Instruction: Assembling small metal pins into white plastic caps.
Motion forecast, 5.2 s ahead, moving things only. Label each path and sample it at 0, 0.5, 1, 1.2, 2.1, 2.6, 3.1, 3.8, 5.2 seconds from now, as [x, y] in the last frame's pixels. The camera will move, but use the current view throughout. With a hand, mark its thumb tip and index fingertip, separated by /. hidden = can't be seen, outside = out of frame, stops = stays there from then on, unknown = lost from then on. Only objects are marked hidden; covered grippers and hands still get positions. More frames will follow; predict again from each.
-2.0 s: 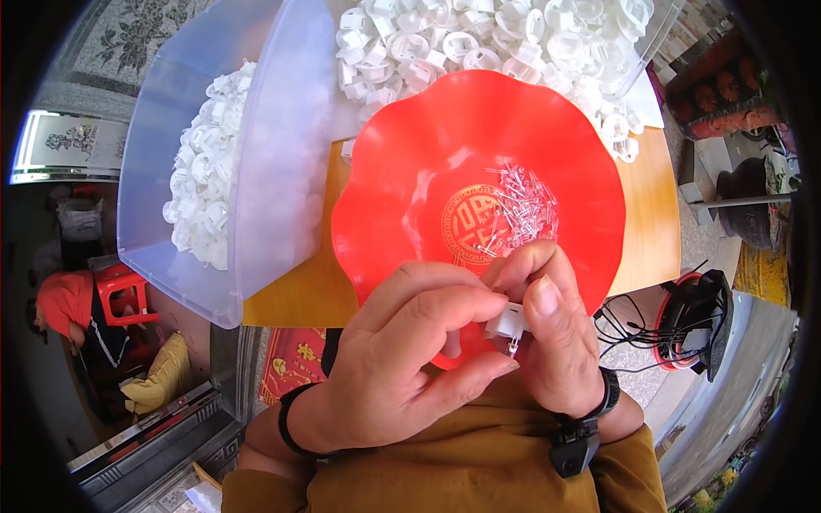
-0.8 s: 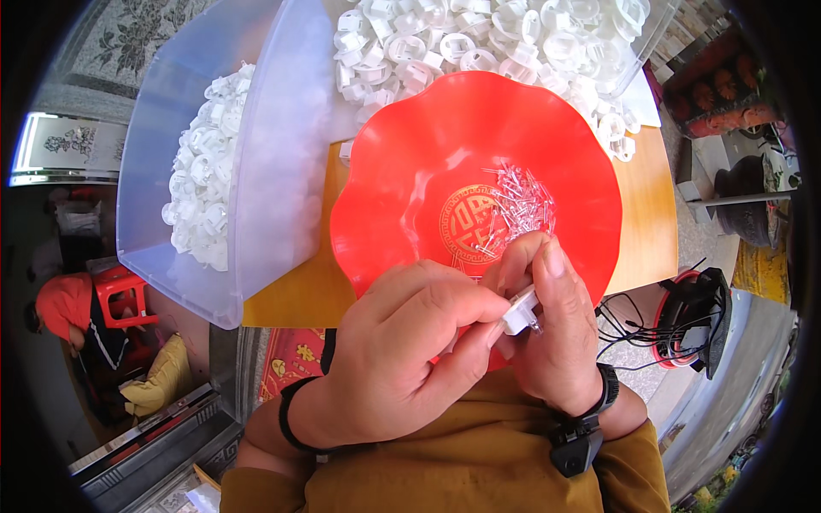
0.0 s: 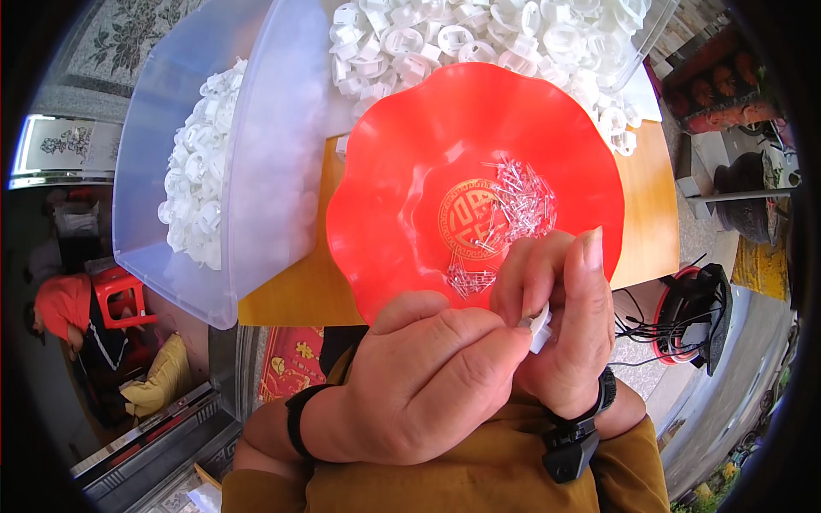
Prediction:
white plastic cap with metal pin: [539, 328] [538, 332] [540, 343] [545, 345] [526, 330] [539, 341] [510, 324] [525, 337] [518, 350]
left hand: [498, 347]/[524, 333] [499, 356]/[521, 342] [493, 359]/[524, 348] [499, 362]/[533, 352] [485, 344]/[508, 334] [494, 362]/[527, 353] [467, 332]/[477, 322] [493, 359]/[499, 339] [477, 354]/[491, 346]
right hand: [596, 236]/[532, 305] [593, 242]/[533, 312] [632, 214]/[555, 315] [649, 220]/[567, 327] [630, 207]/[545, 302] [637, 210]/[553, 322] [599, 205]/[519, 292] [591, 223]/[522, 292] [569, 250]/[510, 320]

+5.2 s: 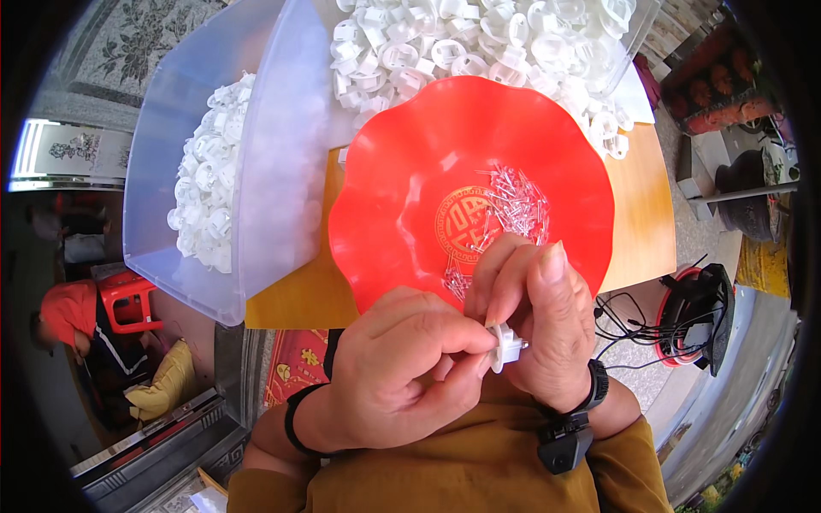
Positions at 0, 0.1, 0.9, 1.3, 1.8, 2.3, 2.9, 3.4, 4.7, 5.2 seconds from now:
white plastic cap with metal pin: [505, 346] [505, 346] [493, 336] [487, 331] [496, 338] [490, 327] [130, 151] hidden hidden hidden
white plastic cap: hidden hidden hidden hidden hidden hidden [623, 185] hidden [621, 228] [573, 227]
left hand: [469, 351]/[480, 343] [470, 347]/[477, 342] [475, 334]/[468, 327] [440, 352]/[445, 336] [478, 345]/[480, 332] [489, 347]/[478, 311] [108, 265]/[70, 224] [478, 256]/[487, 234] [460, 295]/[460, 282] [448, 309]/[445, 295]
right hand: [550, 249]/[497, 317] [545, 249]/[495, 316] [546, 239]/[506, 302] [550, 195]/[494, 281] [549, 233]/[497, 304] [529, 220]/[483, 287] [691, 200]/[673, 193] [595, 201]/[602, 181] [620, 236]/[626, 217] [579, 224]/[582, 212]

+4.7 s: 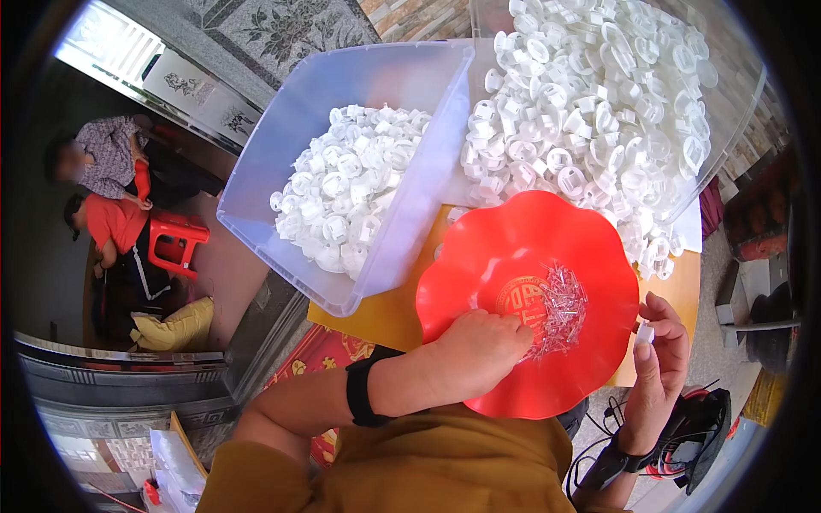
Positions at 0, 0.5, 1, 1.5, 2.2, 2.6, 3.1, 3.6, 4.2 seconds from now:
white plastic cap: [644, 333] [611, 324] [593, 366] [495, 366] [482, 369] [473, 372] [475, 358] stops
left hand: [506, 354]/[510, 343] [496, 360]/[498, 349] [480, 441]/[479, 430] [450, 371]/[454, 356] [451, 390]/[456, 372] [453, 390]/[457, 372] [456, 395]/[454, 374] [465, 396]/[450, 387] [473, 404]/[461, 383]
right hand: [643, 340]/[652, 327] [616, 324]/[621, 315] [601, 385]/[620, 345] [502, 398]/[518, 347] [501, 400]/[499, 358] [508, 398]/[488, 346] [502, 389]/[486, 338] [498, 398]/[492, 347] [494, 398]/[498, 347]

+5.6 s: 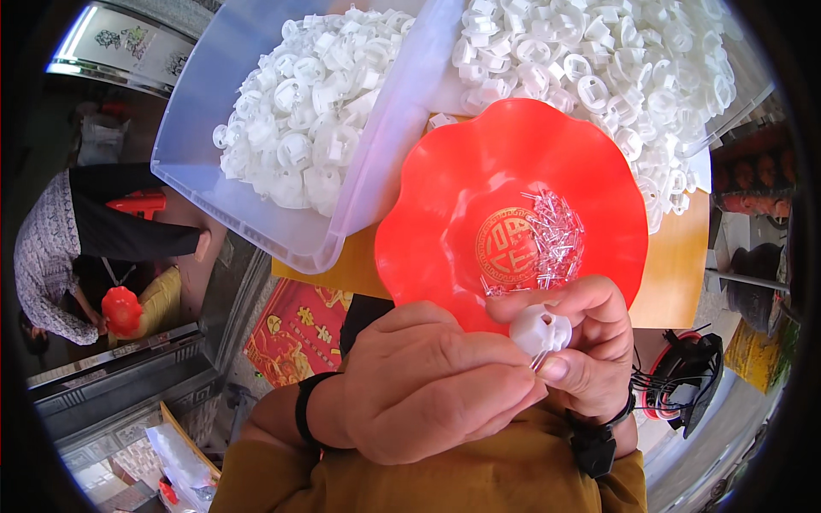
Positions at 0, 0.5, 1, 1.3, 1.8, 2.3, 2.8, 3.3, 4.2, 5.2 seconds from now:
left hand: [516, 380]/[512, 373] [518, 376]/[516, 373] [516, 385]/[518, 379] [519, 381]/[521, 377] [517, 377]/[519, 368] [501, 368]/[507, 350] [504, 369]/[507, 356] [517, 386]/[530, 379] [511, 376]/[528, 372] [516, 382]/[526, 386]
right hand: [541, 370]/[554, 302] [545, 372]/[558, 303] [544, 374]/[559, 306] [545, 376]/[560, 305] [546, 366]/[567, 315] [558, 373]/[567, 313] [557, 368]/[567, 313] [561, 373]/[564, 318] [564, 363]/[567, 311] [563, 362]/[559, 310]

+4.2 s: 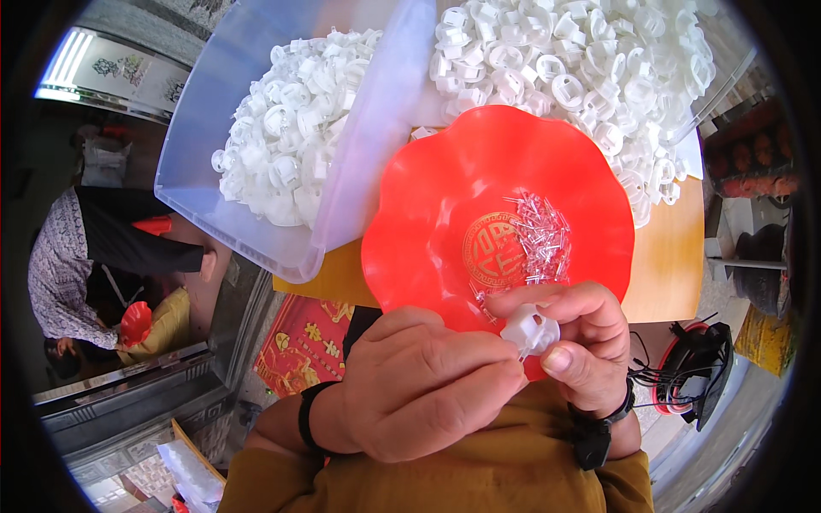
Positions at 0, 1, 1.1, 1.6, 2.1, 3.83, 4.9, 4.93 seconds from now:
white plastic cap: [530, 331] [521, 331] [521, 332] [513, 325] [512, 314] [531, 331] [517, 325] [516, 326]
left hand: [494, 374]/[503, 368] [497, 379]/[502, 381] [497, 380]/[502, 380] [484, 362]/[497, 375] [480, 346]/[486, 353] [494, 319]/[519, 304] [476, 321]/[496, 302] [475, 321]/[496, 301]
right hand: [546, 360]/[543, 308] [544, 359]/[532, 307] [546, 359]/[533, 306] [542, 357]/[522, 298] [534, 341]/[518, 283] [564, 309]/[503, 290] [550, 316]/[495, 286] [550, 315]/[495, 285]

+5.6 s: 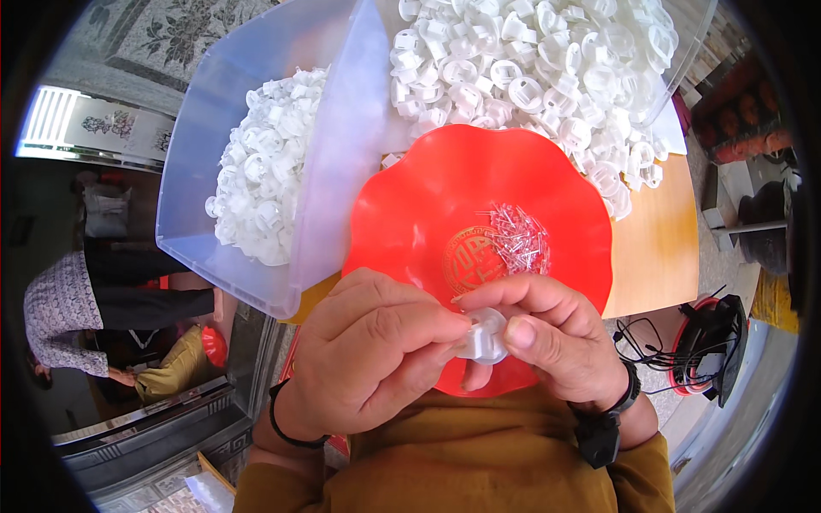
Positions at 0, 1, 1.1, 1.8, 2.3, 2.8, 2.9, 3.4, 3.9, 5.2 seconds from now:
white plastic cap: [484, 336] [489, 334] [490, 334] [493, 339] [492, 339] [495, 336] [492, 334] [492, 338] [493, 345] [510, 335]
small two-legged metal pin: hidden hidden hidden [488, 369] [490, 368] [493, 360] [494, 353] [477, 356] [480, 356] [523, 353]
left hand: [451, 335]/[446, 323] [466, 365]/[460, 348] [465, 369]/[462, 352] [463, 388]/[477, 397] [465, 382]/[478, 394] [463, 381]/[470, 384] [461, 379]/[474, 381] [467, 365]/[468, 351] [462, 358]/[462, 344] [491, 353]/[479, 321]
right hand: [517, 329]/[464, 299] [520, 335]/[472, 294] [520, 337]/[474, 294] [523, 364]/[504, 318] [525, 364]/[503, 319] [523, 367]/[508, 323] [519, 369]/[504, 325] [511, 376]/[490, 320] [502, 389]/[496, 323] [530, 333]/[503, 307]

